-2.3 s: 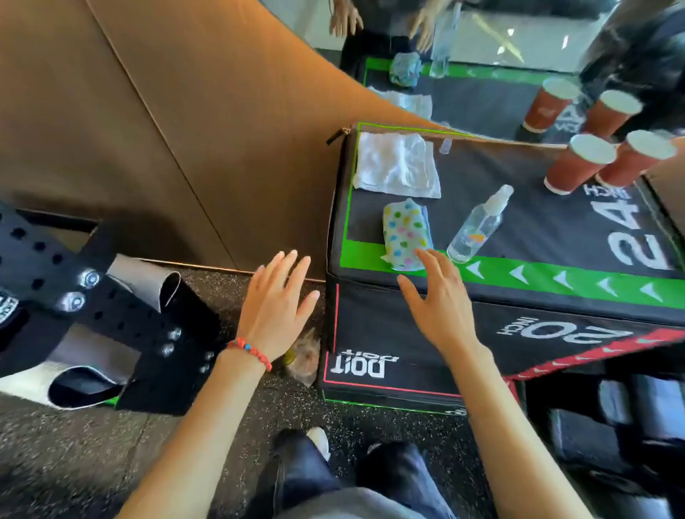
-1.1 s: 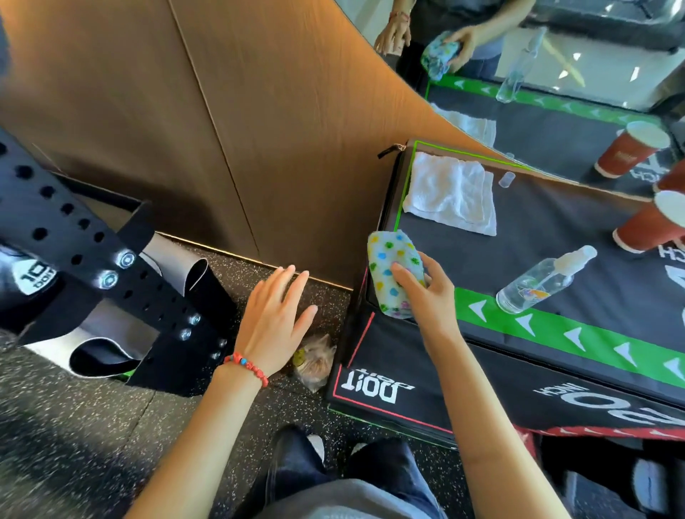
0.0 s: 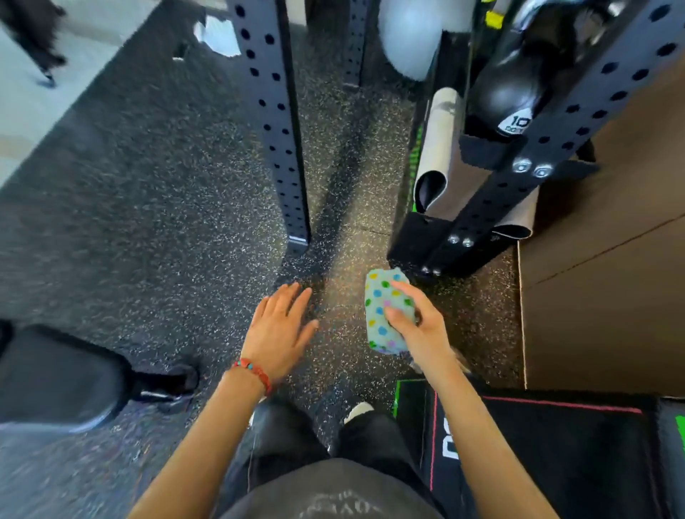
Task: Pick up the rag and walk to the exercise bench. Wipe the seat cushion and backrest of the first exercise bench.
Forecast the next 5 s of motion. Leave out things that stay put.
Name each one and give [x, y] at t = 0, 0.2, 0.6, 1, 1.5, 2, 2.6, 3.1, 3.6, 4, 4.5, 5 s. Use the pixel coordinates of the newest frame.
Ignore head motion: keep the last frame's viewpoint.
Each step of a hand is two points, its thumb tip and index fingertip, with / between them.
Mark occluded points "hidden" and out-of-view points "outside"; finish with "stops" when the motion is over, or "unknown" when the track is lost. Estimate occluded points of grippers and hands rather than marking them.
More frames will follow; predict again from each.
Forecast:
light blue polka-dot rag: [389, 310] [302, 298] [133, 276] [79, 221] outside outside [0, 361] [18, 369] [58, 392] [46, 414] outside outside
left hand: [315, 316]/[306, 283] [234, 322]/[222, 293] [87, 324]/[71, 302] [44, 295]/[19, 288] [2, 308]/outside [4, 385]/outside [54, 399]/[58, 421] [85, 401]/[76, 430] [96, 405]/[81, 428] [93, 407]/[78, 429] [64, 409]/[50, 432] [58, 401]/[38, 425]
right hand: [384, 309]/[390, 286] [300, 297]/[302, 275] [135, 281]/[132, 250] [83, 231]/[75, 206] [12, 218]/outside outside [17, 359]/outside [26, 374]/[22, 371] [69, 396]/[61, 395] [51, 421]/[50, 417] outside outside

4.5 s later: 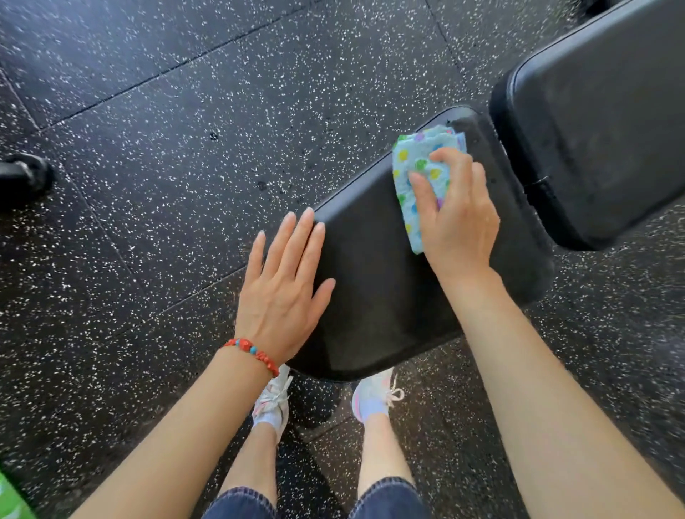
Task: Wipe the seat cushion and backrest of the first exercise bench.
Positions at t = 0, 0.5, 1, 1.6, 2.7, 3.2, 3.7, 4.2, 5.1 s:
light blue polka-dot rag: [427, 182] [457, 143] [488, 157] [517, 218] [598, 181] [560, 107] [612, 154] [636, 148] outside
left hand: [324, 272]/[311, 223] [353, 266]/[340, 216] [362, 262]/[349, 213] [395, 270]/[381, 218] [490, 210]/[463, 170] [491, 205]/[470, 162] [529, 174]/[506, 138] [533, 165]/[506, 131] [579, 134]/[555, 92]
right hand: [415, 170]/[435, 152] [443, 133]/[458, 117] [480, 146]/[497, 130] [509, 208]/[517, 197] [585, 178]/[590, 162] [539, 107]/[552, 82] [589, 148]/[598, 127] [621, 147]/[628, 122] [683, 2]/outside

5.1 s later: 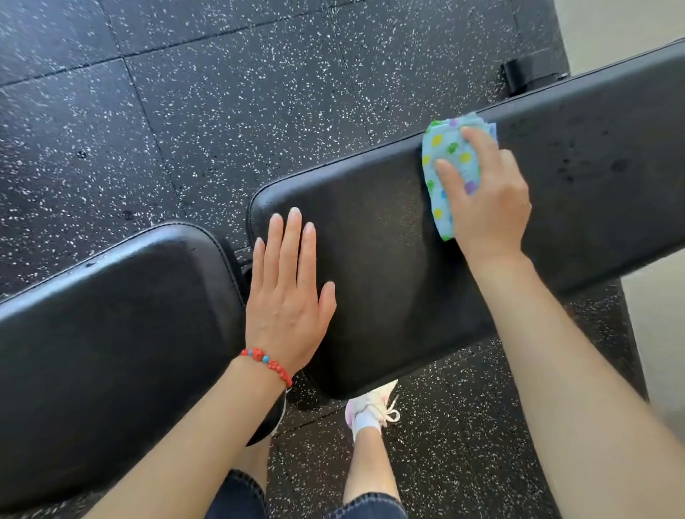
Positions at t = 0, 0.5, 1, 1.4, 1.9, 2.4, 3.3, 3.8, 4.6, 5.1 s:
light blue polka-dot rag: [457, 171] [497, 191] [427, 272] [484, 278] [549, 249] [567, 171] [550, 142] [639, 100] [602, 188] outside
left hand: [323, 273]/[303, 222] [331, 272]/[311, 224] [359, 283]/[341, 232] [404, 274]/[384, 224] [407, 273]/[389, 223] [413, 257]/[385, 209] [427, 221]/[394, 178] [510, 210]/[485, 165] [529, 222]/[510, 179] [518, 239]/[504, 192]
right hand: [446, 155]/[471, 126] [479, 180]/[502, 154] [423, 271]/[432, 243] [475, 274]/[482, 251] [527, 239]/[542, 218] [561, 154]/[577, 131] [535, 138]/[544, 114] [627, 89]/[641, 61] [587, 186]/[601, 161] outside

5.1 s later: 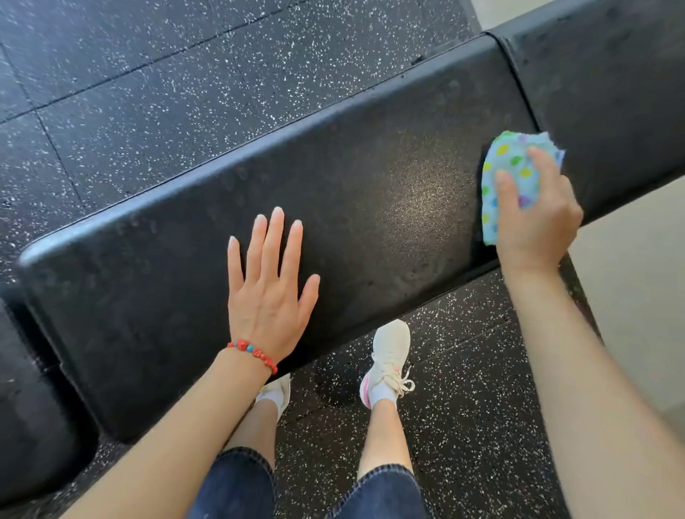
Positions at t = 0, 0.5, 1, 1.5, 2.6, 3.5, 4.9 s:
light blue polka-dot rag: [518, 182] [384, 268] [533, 192] [490, 74] [554, 67] [592, 23] [684, 89]
left hand: [308, 269]/[289, 221] [312, 263]/[291, 214] [386, 211]/[362, 166] [385, 211]/[360, 165] [490, 128]/[469, 82] [500, 119]/[475, 78] [518, 146]/[494, 103]
right hand: [507, 171]/[530, 149] [377, 267]/[388, 244] [517, 180]/[534, 161] [478, 56]/[486, 27] [542, 59]/[552, 34] [587, 9]/outside [664, 85]/[675, 64]

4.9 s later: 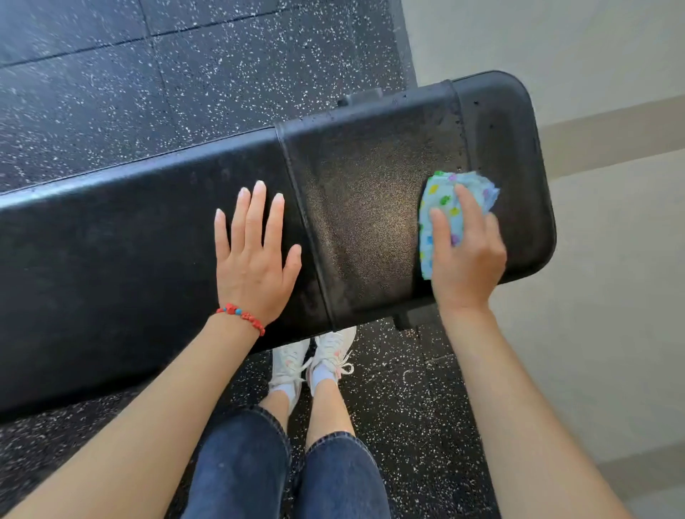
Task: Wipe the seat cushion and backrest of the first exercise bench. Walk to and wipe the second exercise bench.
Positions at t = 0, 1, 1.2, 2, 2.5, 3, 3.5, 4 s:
light blue polka-dot rag: [453, 219] [516, 232] [509, 195] [524, 214] [601, 351] outside outside hidden
left hand: [291, 240]/[272, 195] [393, 218]/[376, 175] [394, 217]/[375, 171] [393, 218]/[376, 175] [413, 279]/[417, 213] outside outside unknown
right hand: [433, 212]/[451, 192] [500, 220]/[516, 202] [490, 184]/[505, 166] [509, 207]/[522, 184] [596, 336]/[621, 314] outside outside unknown

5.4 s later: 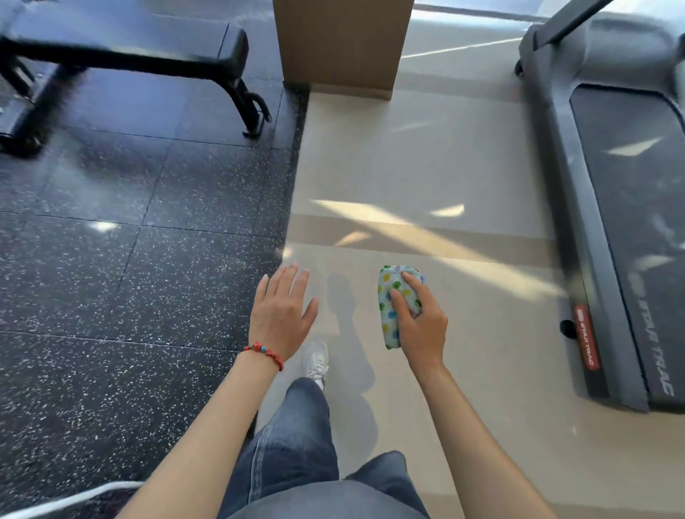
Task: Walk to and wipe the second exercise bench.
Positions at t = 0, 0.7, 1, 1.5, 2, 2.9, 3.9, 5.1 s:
light blue polka-dot rag: [399, 304] [346, 92] [317, 41] [241, 1] outside [228, 31] [225, 49] [211, 30]
left hand: [313, 298]/[301, 281] [277, 83]/[266, 86] [250, 35]/[240, 40] outside/[173, 1] outside [200, 28]/[200, 30] [202, 48]/[203, 44] [167, 35]/[167, 30]
right hand: [393, 292]/[401, 276] [339, 83]/[343, 72] [310, 33]/[312, 23] outside outside [226, 29]/[231, 26] [220, 48]/[227, 48] [207, 26]/[214, 26]

